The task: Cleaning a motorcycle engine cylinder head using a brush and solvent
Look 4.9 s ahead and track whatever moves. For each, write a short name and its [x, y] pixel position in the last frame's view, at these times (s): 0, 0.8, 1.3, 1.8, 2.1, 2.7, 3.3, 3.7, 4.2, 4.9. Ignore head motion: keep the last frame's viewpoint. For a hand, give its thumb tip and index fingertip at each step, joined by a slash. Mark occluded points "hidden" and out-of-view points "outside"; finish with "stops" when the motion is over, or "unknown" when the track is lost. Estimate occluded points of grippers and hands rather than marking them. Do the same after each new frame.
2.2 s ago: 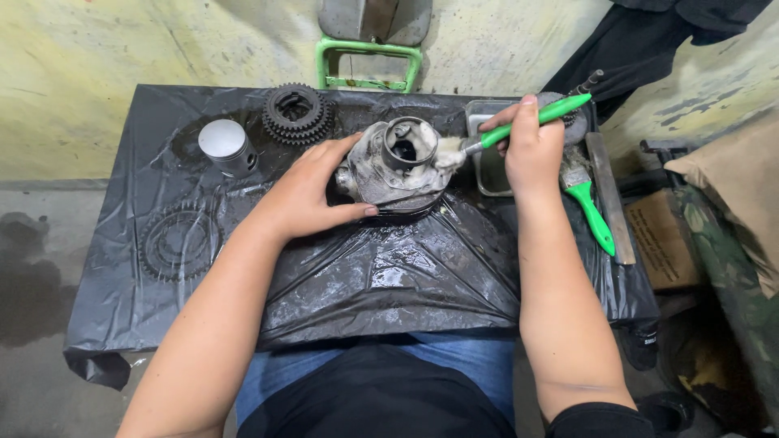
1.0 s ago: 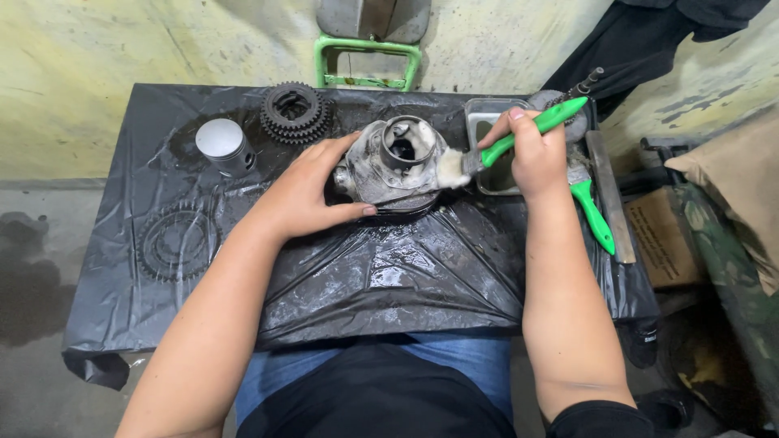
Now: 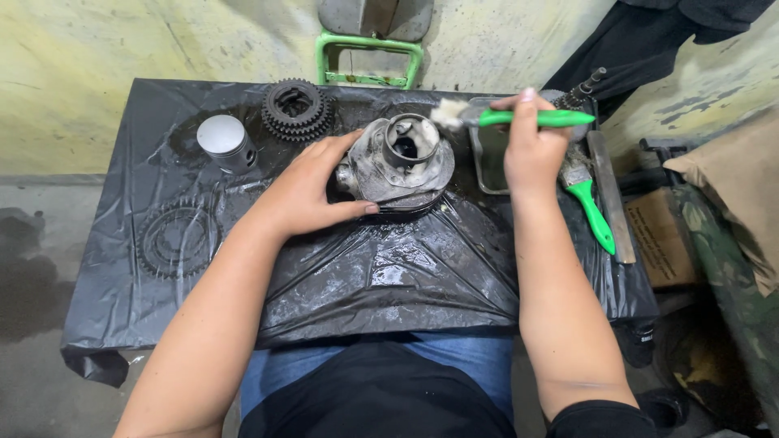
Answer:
green-handled paintbrush: [511, 117] [493, 124] [487, 122] [486, 122] [504, 125] [512, 122] [524, 140] [491, 126] [511, 131] [479, 111]
right hand: [529, 92]/[496, 106] [500, 101]/[475, 115] [488, 104]/[469, 116] [487, 106]/[470, 116] [511, 100]/[483, 119] [537, 94]/[499, 113] [555, 115]/[509, 134] [507, 111]/[479, 121] [541, 101]/[505, 125] [492, 112]/[481, 95]

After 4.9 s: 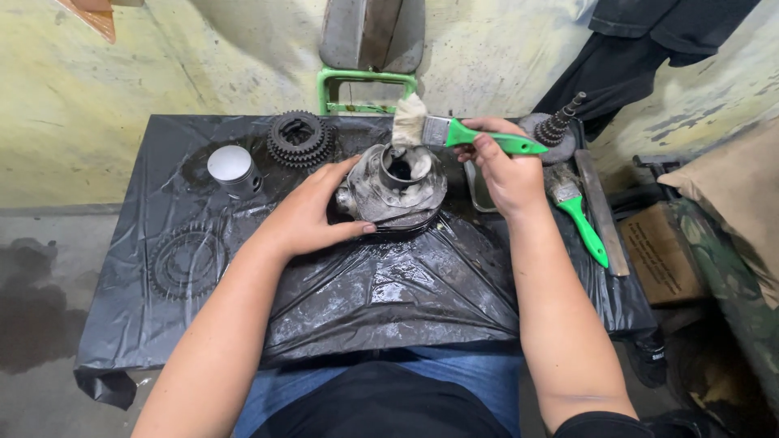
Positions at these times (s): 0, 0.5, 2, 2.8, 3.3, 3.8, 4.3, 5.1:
green-handled paintbrush: [469, 136] [470, 139] [470, 130] [511, 133] [502, 154] [469, 138] [501, 152] [489, 151]
right hand: [480, 136]/[470, 122] [478, 138]/[467, 126] [481, 137]/[475, 121] [537, 104]/[512, 125] [510, 133]/[500, 139] [475, 129]/[463, 131] [511, 126]/[495, 147] [501, 130]/[480, 147]

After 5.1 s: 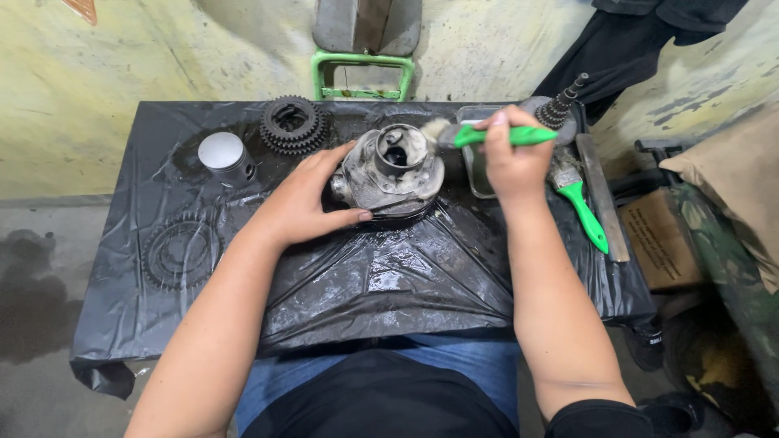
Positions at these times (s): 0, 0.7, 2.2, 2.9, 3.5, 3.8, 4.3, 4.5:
green-handled paintbrush: [487, 135] [494, 136] [494, 143] [507, 132] [500, 137] [499, 139] [495, 135] [498, 147]
right hand: [500, 112]/[478, 131] [507, 108]/[486, 132] [504, 115]/[479, 139] [542, 96]/[505, 125] [515, 104]/[491, 132] [515, 104]/[491, 134] [509, 103]/[486, 130] [515, 108]/[493, 140]

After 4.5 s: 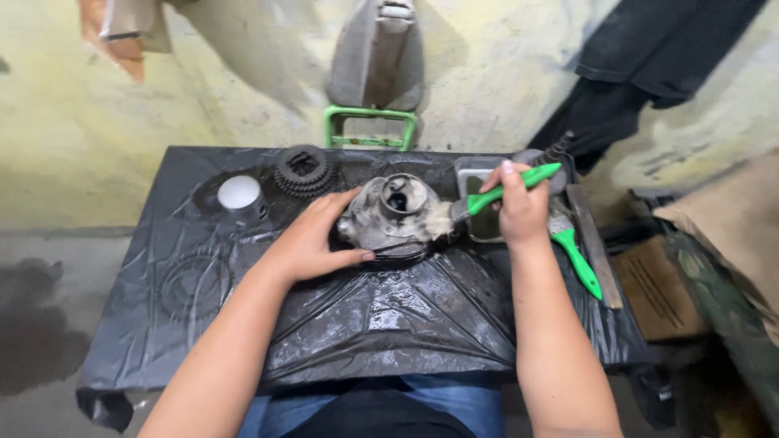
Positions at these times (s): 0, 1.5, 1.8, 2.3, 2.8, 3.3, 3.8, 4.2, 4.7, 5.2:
green-handled paintbrush: [492, 196] [479, 182] [474, 179] [471, 179] [476, 179] [480, 173] [469, 169] [459, 171] stops
right hand: [506, 162]/[487, 189] [488, 158]/[468, 176] [485, 158]/[466, 173] [481, 158]/[464, 170] [492, 162]/[472, 174] [505, 159]/[483, 168] [488, 159]/[469, 163] [471, 163]/[458, 163] [476, 163]/[460, 166] [480, 161]/[461, 166]

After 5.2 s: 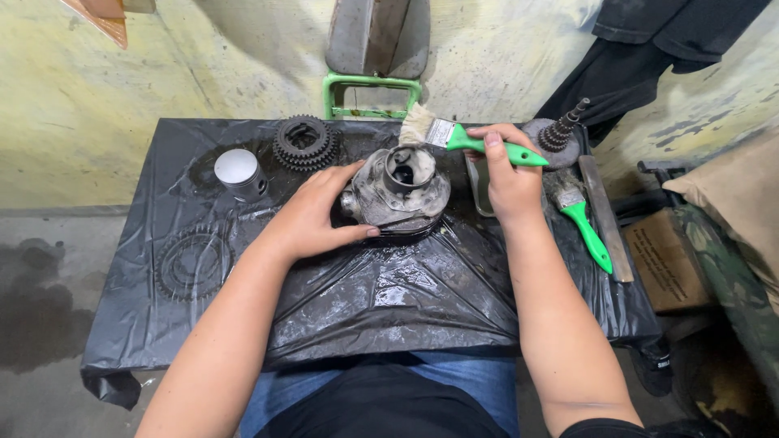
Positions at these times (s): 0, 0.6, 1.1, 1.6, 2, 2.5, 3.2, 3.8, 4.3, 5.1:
green-handled paintbrush: [473, 142] [466, 146] [462, 145] [495, 153] [447, 147] [497, 155] [499, 152] [498, 153] [501, 154] [490, 152]
left hand: [374, 236]/[363, 162] [374, 236]/[363, 164] [374, 235]/[364, 163] [374, 235]/[364, 163] [374, 235]/[366, 163] [374, 234]/[364, 163] [374, 235]/[364, 161] [374, 234]/[364, 162] [374, 235]/[365, 163] [368, 205]/[362, 151]
right hand: [493, 129]/[472, 135] [474, 134]/[459, 141] [473, 133]/[459, 137] [515, 127]/[486, 146] [454, 148]/[442, 143] [516, 130]/[488, 148] [521, 124]/[490, 145] [520, 127]/[492, 145] [520, 126]/[495, 146] [503, 129]/[481, 148]

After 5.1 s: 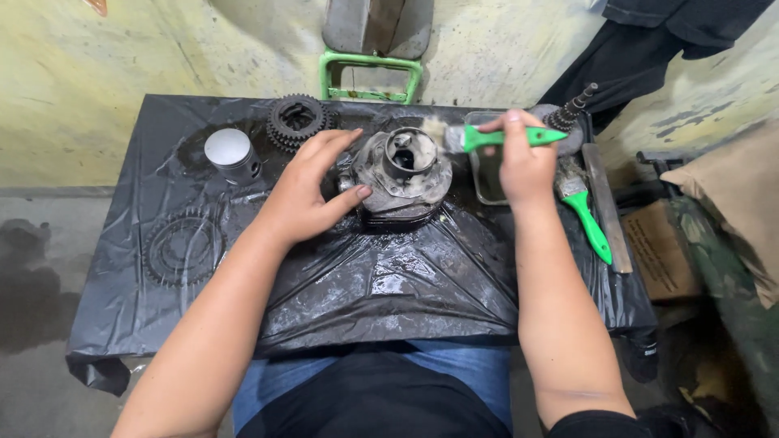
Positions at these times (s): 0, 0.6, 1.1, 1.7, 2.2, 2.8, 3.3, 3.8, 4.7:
green-handled paintbrush: [494, 137] [509, 141] [496, 137] [491, 136] [489, 137] [486, 136] [526, 119] [520, 120] [506, 142]
left hand: [367, 190]/[361, 132] [401, 176]/[397, 109] [397, 173]/[399, 115] [410, 181]/[392, 123] [391, 180]/[382, 127] [403, 182]/[383, 136] [364, 163]/[365, 130] [332, 169]/[350, 152] [346, 173]/[358, 156]
right hand: [508, 113]/[484, 133] [531, 108]/[497, 132] [513, 113]/[484, 130] [508, 114]/[480, 131] [506, 113]/[479, 131] [502, 113]/[477, 128] [544, 96]/[518, 110] [542, 100]/[516, 114] [520, 110]/[499, 133]

